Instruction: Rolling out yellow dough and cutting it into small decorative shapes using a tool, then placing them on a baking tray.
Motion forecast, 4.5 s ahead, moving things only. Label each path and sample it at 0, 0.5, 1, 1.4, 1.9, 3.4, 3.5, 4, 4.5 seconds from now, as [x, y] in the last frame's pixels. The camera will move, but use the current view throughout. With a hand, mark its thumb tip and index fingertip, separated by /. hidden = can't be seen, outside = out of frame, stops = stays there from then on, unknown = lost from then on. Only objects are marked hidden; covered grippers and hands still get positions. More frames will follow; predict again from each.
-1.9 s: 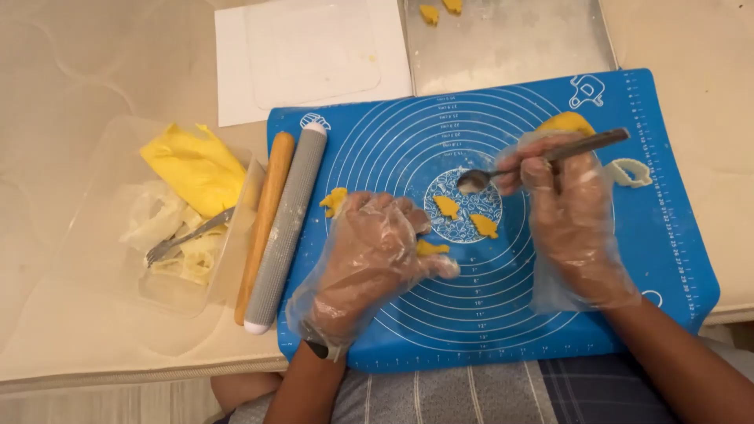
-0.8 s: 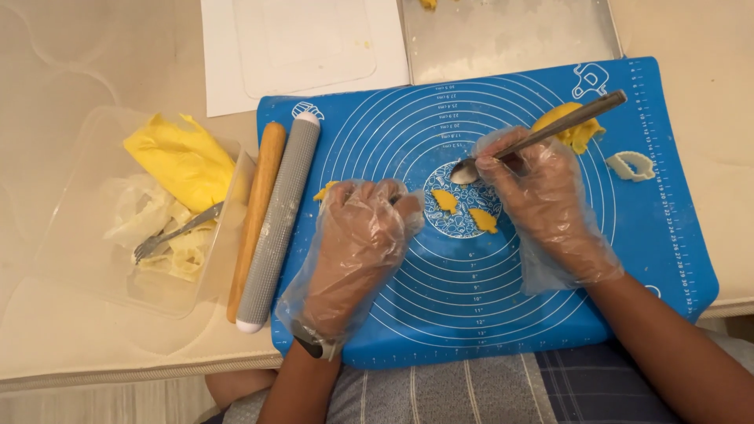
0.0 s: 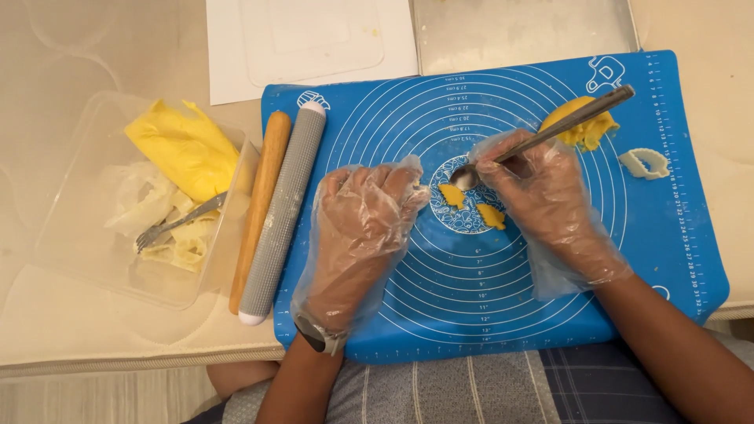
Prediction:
long metal spoon: [542, 135] [545, 132] [537, 134] [547, 127] [626, 10] outside [645, 61] [604, 145] [588, 150]
leaf-shaped dough cutout: [452, 194] [452, 194] [450, 197] [453, 191] [501, 70] outside stops
left hand: [427, 198]/[415, 177] [418, 180]/[413, 164] [412, 174]/[413, 151] [401, 173]/[410, 156] [406, 187]/[411, 166] [413, 201]/[418, 171] [413, 199]/[418, 170] [414, 188]/[417, 169] [409, 186]/[417, 165]
right hand: [472, 163]/[476, 158] [477, 164]/[480, 157] [468, 168]/[472, 163] [473, 162]/[476, 157] [539, 45]/[540, 34] outside [555, 86]/[561, 84] [532, 169]/[535, 171] [519, 176]/[520, 179]

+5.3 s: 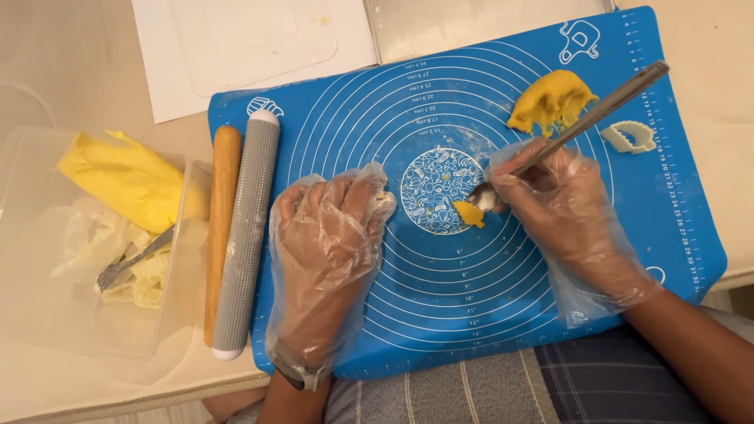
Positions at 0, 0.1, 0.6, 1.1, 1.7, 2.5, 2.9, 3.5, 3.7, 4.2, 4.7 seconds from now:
long metal spoon: [568, 135] [562, 133] [586, 117] outside outside outside outside [565, 205] [560, 200] [572, 205] [575, 230]
leaf-shaped dough cutout: [469, 213] [468, 215] [481, 200] outside outside outside stops
clump of yellow dough scraps: hidden hidden hidden hidden hidden hidden [342, 244] [361, 247] [363, 251] [369, 262] [451, 280]
left hand: [371, 201]/[378, 174] [373, 200]/[377, 175] [376, 196]/[378, 174] [380, 204]/[384, 179] [360, 199]/[358, 179] [320, 162]/[353, 141] [270, 221]/[295, 135] [385, 231]/[345, 188] [383, 230]/[368, 207] [412, 238]/[402, 217] [465, 279]/[462, 262]
right hand: [490, 168]/[489, 178] [487, 175]/[487, 174] [507, 148]/[511, 144] outside outside outside outside [581, 233]/[578, 219] [570, 234]/[578, 221] [597, 227]/[611, 217] [601, 281]/[591, 276]

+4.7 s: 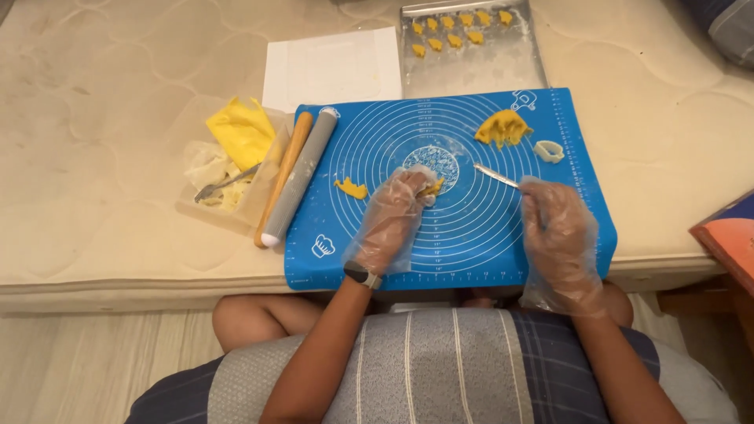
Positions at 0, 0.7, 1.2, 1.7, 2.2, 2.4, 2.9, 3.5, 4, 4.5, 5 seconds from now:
clump of yellow dough scraps: [432, 187] [424, 182] [410, 186] [387, 180] [364, 174] [328, 177] hidden hidden hidden hidden [421, 162]
left hand: [443, 193]/[442, 184] [309, 173]/[302, 141] [333, 169]/[330, 143] [299, 164]/[326, 144] [278, 202]/[303, 167] [278, 199]/[301, 164] [288, 181]/[312, 140] [302, 174]/[334, 145] [306, 169]/[340, 145] [331, 169]/[356, 154] [338, 186]/[348, 161]
right hand: [525, 196]/[518, 190] [360, 191]/[338, 179] [410, 182]/[394, 172] [416, 195]/[402, 184] [363, 174]/[351, 165] [332, 189]/[317, 184] [424, 165]/[418, 150] [422, 164]/[421, 153] [412, 174]/[418, 172] [419, 167]/[421, 160] [412, 163]/[421, 155]

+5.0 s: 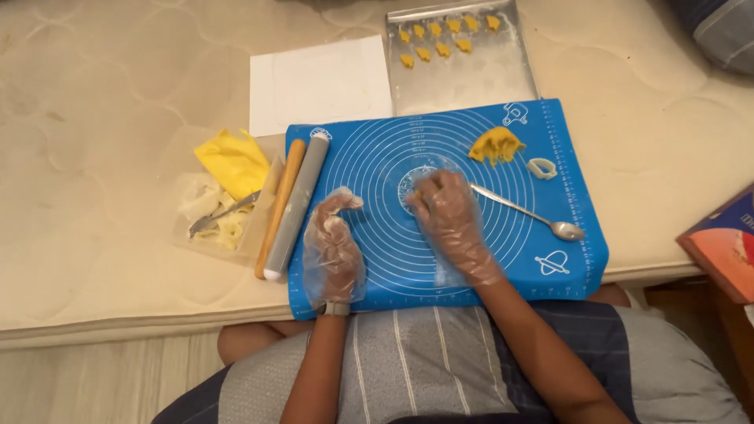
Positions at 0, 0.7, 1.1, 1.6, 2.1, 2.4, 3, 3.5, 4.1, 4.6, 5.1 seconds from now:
torn piece of yellow dough: hidden hidden hidden [505, 151] [514, 148] [471, 156] hidden hidden hidden hidden hidden
left hand: [340, 232]/[349, 209] [332, 223]/[356, 200] [332, 220]/[361, 197] [330, 218]/[360, 199] [334, 216]/[359, 199] [333, 216]/[361, 201] [330, 216]/[361, 200] [349, 218]/[361, 197] [507, 284]/[504, 277] [478, 275]/[484, 268] [359, 212]/[377, 201]
right hand: [409, 192]/[417, 184] [493, 153]/[490, 139] [502, 154]/[504, 148] [495, 157]/[501, 151] [500, 141]/[502, 137] [462, 159]/[457, 148] [423, 208]/[419, 186] [420, 200]/[420, 174] [509, 163]/[525, 114] [508, 173]/[460, 137] [393, 200]/[415, 185]

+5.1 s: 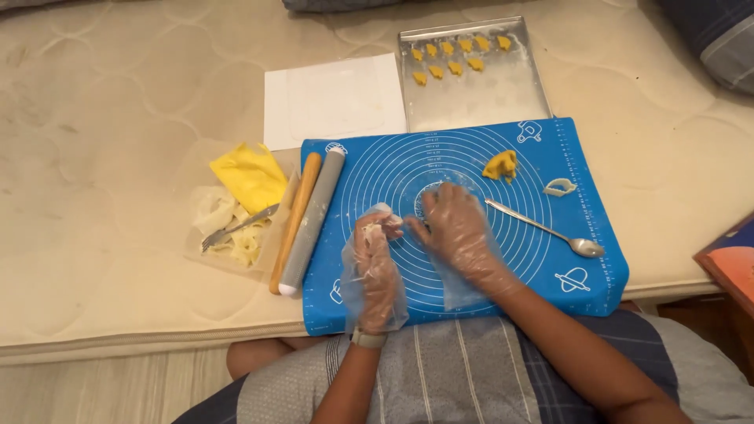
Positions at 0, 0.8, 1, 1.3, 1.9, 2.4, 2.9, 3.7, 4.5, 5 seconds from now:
right hand: [407, 215]/[428, 201] [423, 185]/[435, 196] [432, 176]/[442, 180] [408, 202]/[407, 190] [412, 204]/[414, 179] [411, 205]/[400, 196] [434, 242]/[439, 235] [427, 193]/[435, 202] [415, 218]/[432, 212] [419, 196]/[438, 188]

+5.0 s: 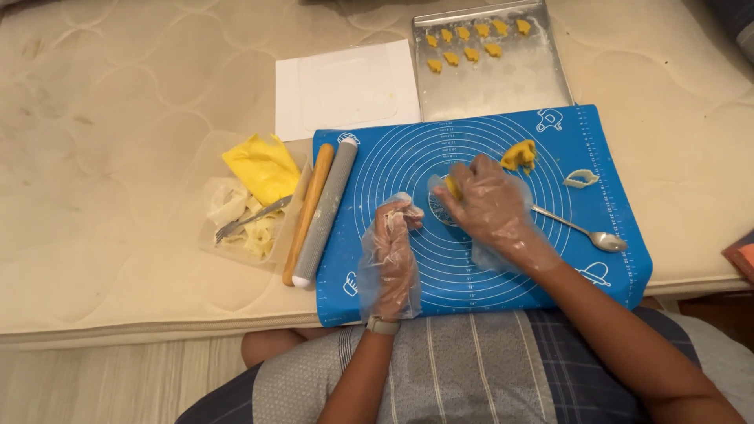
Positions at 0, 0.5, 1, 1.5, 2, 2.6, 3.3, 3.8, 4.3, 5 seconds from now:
left hand: [395, 213]/[410, 204] [165, 199]/[180, 188] [243, 187]/[228, 191] [247, 192]/[236, 187] [242, 197]/[226, 192] [238, 192]/[222, 193] [399, 165]/[401, 175] [466, 170]/[470, 173] [465, 170]/[466, 173] [479, 168]/[472, 173]
right hand: [434, 186]/[454, 178] [503, 231]/[494, 199] [501, 230]/[487, 209] [501, 232]/[488, 211] [502, 231]/[487, 213] [502, 229]/[488, 212] [532, 220]/[519, 210] [545, 218]/[531, 210] stops

